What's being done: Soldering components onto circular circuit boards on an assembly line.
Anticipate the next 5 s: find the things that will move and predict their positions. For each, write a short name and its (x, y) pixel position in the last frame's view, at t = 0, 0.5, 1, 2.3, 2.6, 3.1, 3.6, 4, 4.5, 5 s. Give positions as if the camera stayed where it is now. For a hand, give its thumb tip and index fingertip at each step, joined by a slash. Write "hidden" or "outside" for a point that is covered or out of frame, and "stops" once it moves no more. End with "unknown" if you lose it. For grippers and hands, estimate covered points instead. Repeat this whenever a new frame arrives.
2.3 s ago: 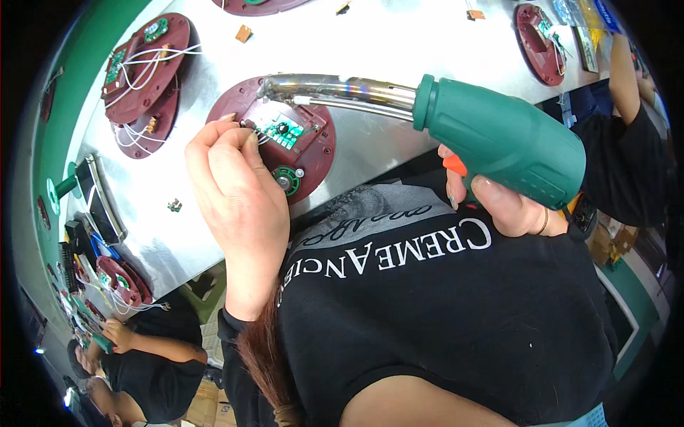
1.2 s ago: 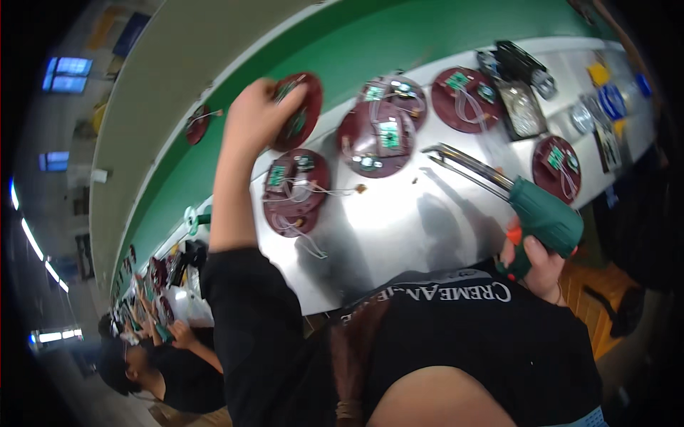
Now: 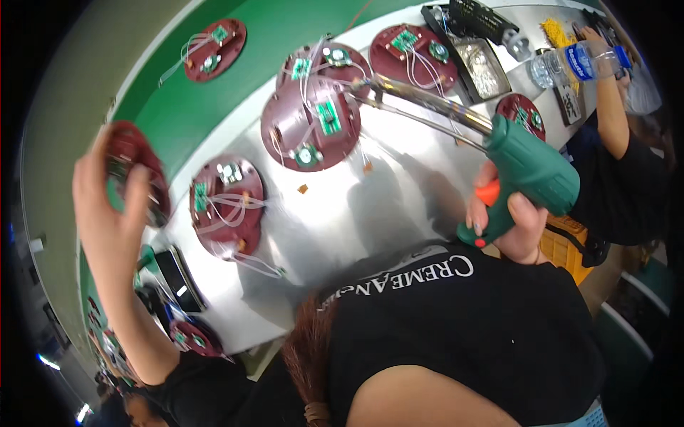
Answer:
green soldering gun: (520, 158) (433, 183) (391, 220) (468, 221) (478, 228) (475, 228) (467, 220) (471, 220) (470, 239) (476, 236)
maroon disc with circuit board: (137, 174) (340, 253) (336, 260) (339, 256) stops
left hand: (141, 170)/(115, 127) (355, 273)/(335, 231) (345, 274)/(315, 262) (324, 261)/(321, 263) stops
right hand: (517, 199)/(485, 159) (445, 204)/(397, 197) (394, 240)/(371, 247) (470, 260)/(440, 229) (470, 267)/(453, 250) (467, 274)/(452, 267) (477, 262)/(450, 215) (479, 263)/(453, 218) (478, 287)/(452, 234) (480, 288)/(454, 238)

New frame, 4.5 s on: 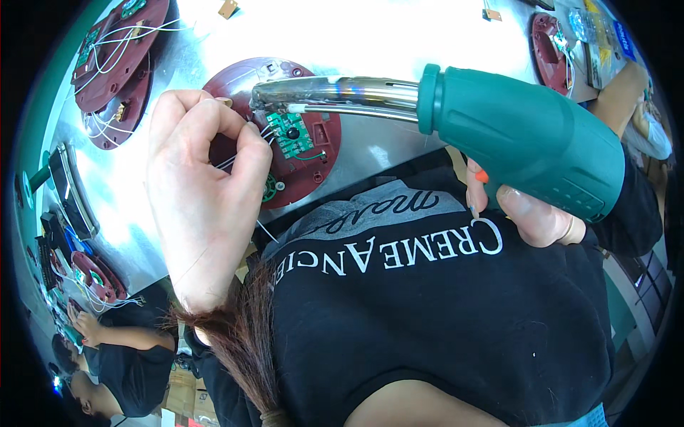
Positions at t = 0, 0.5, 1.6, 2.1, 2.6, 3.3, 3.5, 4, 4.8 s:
green soldering gun: (508, 128) (518, 126) (515, 114) (506, 80) (483, 78) (475, 81) (488, 85) (637, 173) (607, 116)
maroon disc with circuit board: (271, 132) (272, 131) (270, 133) (270, 133) (267, 129) (264, 132) (264, 132) (245, 131) (260, 124)
left hand: (242, 132)/(231, 137) (243, 129)/(233, 132) (241, 129)/(230, 133) (241, 129)/(231, 133) (240, 125)/(230, 129) (241, 127)/(231, 131) (242, 126)/(233, 130) (220, 128)/(211, 131) (223, 122)/(212, 114)
right hand: (512, 214)/(468, 118) (515, 219)/(470, 126) (513, 187)/(461, 120) (515, 128)/(449, 91) (488, 123)/(428, 89) (483, 121)/(426, 94) (495, 124)/(438, 93) (616, 169)/(619, 129) (580, 115)/(579, 88)

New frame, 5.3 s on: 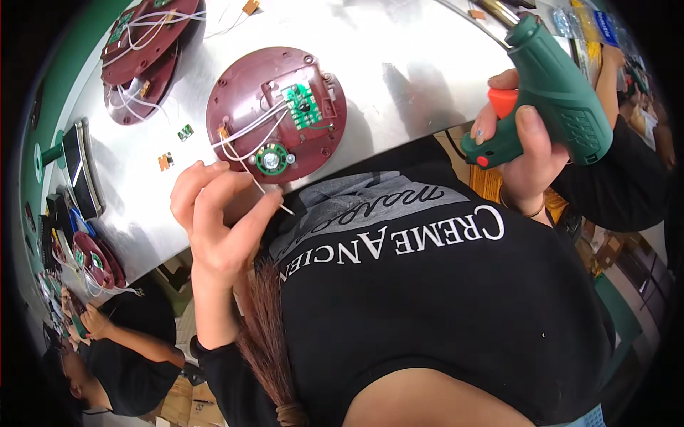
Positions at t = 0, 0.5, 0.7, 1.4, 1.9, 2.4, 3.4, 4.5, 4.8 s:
green soldering gun: (553, 80) (496, 122) (497, 141) (504, 156) (507, 146) (498, 165) (504, 167) (504, 164) (500, 140)
maroon disc with circuit board: (276, 115) (287, 126) (288, 126) (290, 129) (291, 126) (289, 129) (288, 129) (293, 131) (284, 127)
left hand: (263, 201)/(272, 187) (264, 136)/(265, 125) (266, 133)/(261, 130) (267, 132)/(263, 132) (269, 130)/(264, 126) (267, 131)/(262, 130) (266, 131)/(261, 128) (273, 131)/(268, 128) (271, 119)/(263, 118)
right hand: (523, 108)/(512, 64) (467, 160)/(447, 117) (474, 176)/(453, 140) (459, 179)/(457, 143) (483, 169)/(476, 172) (477, 172)/(470, 182) (463, 174)/(470, 155) (468, 186)/(468, 165) (471, 179)/(465, 151)

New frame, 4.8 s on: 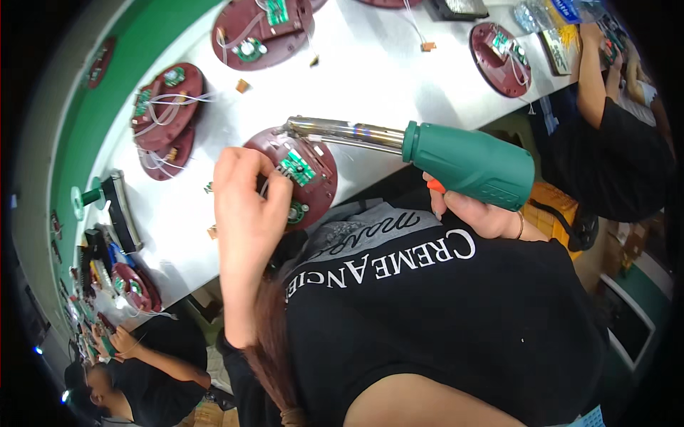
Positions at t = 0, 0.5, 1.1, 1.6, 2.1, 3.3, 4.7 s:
green soldering gun: (460, 160) (465, 117) (499, 82) (472, 41) (461, 39) (367, 88) (453, 123)
maroon disc with circuit board: (286, 177) (285, 171) outside outside outside hidden hidden
maroon disc with circuit board: (100, 62) (100, 62) hidden hidden (143, 36) (288, 157) (296, 169)
left hand: (274, 173)/(267, 174) (299, 170)/(266, 155) outside outside (142, 29)/(134, 20) (290, 162)/(274, 140) (279, 166)/(276, 165)
right hand: (438, 201)/(428, 178) (451, 152)/(436, 135) (485, 109)/(476, 101) (461, 67)/(436, 51) (449, 65)/(428, 44) (367, 88)/(340, 124) (455, 173)/(425, 144)

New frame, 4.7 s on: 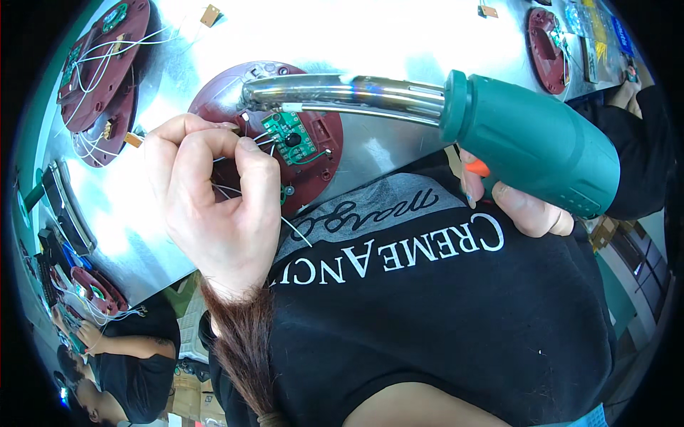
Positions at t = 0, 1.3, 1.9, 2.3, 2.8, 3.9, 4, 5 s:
green soldering gun: (518, 133) (507, 160) (511, 169) (505, 178) (505, 146) (621, 169) (586, 77) (583, 111)
left hand: (243, 146)/(238, 147) (240, 147)/(233, 146) (241, 146)/(232, 147) (243, 145)/(232, 145) (238, 149)/(231, 148) (228, 150)/(224, 157) (226, 152)/(221, 156) (244, 217)/(257, 199)
right hand: (506, 204)/(469, 145) (517, 176)/(499, 164) (480, 179)/(489, 142) (476, 195)/(483, 149) (484, 190)/(458, 150) (585, 129)/(603, 102) (562, 85)/(589, 70) (549, 130)/(548, 77)

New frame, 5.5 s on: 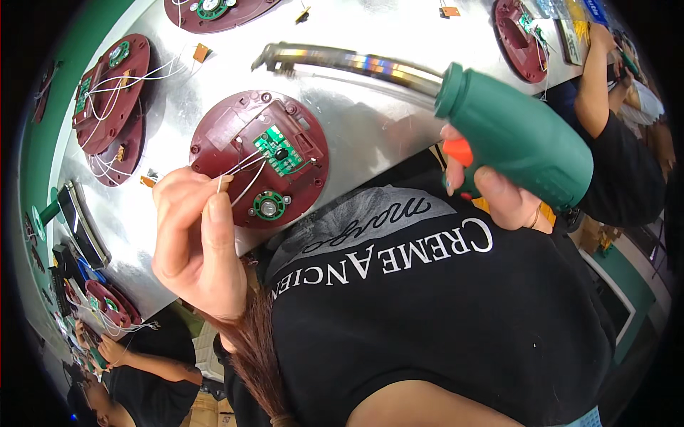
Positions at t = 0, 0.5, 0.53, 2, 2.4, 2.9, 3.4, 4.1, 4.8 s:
green soldering gun: (502, 130) (490, 165) (489, 164) (484, 170) (482, 156) (505, 110) (508, 87) (518, 89) (528, 98)
left hand: (232, 194)/(226, 183) (240, 174)/(236, 172) (239, 173)/(236, 172) (239, 171)/(235, 167) (238, 170)/(235, 166) (278, 194)/(253, 124) unknown
right hand: (460, 170)/(453, 140) (465, 188)/(458, 172) (461, 192)/(455, 175) (453, 178)/(459, 176) (459, 186)/(441, 171) (496, 147)/(463, 106) (493, 119)/(475, 80) (510, 120)/(478, 80) (504, 121)/(484, 82)

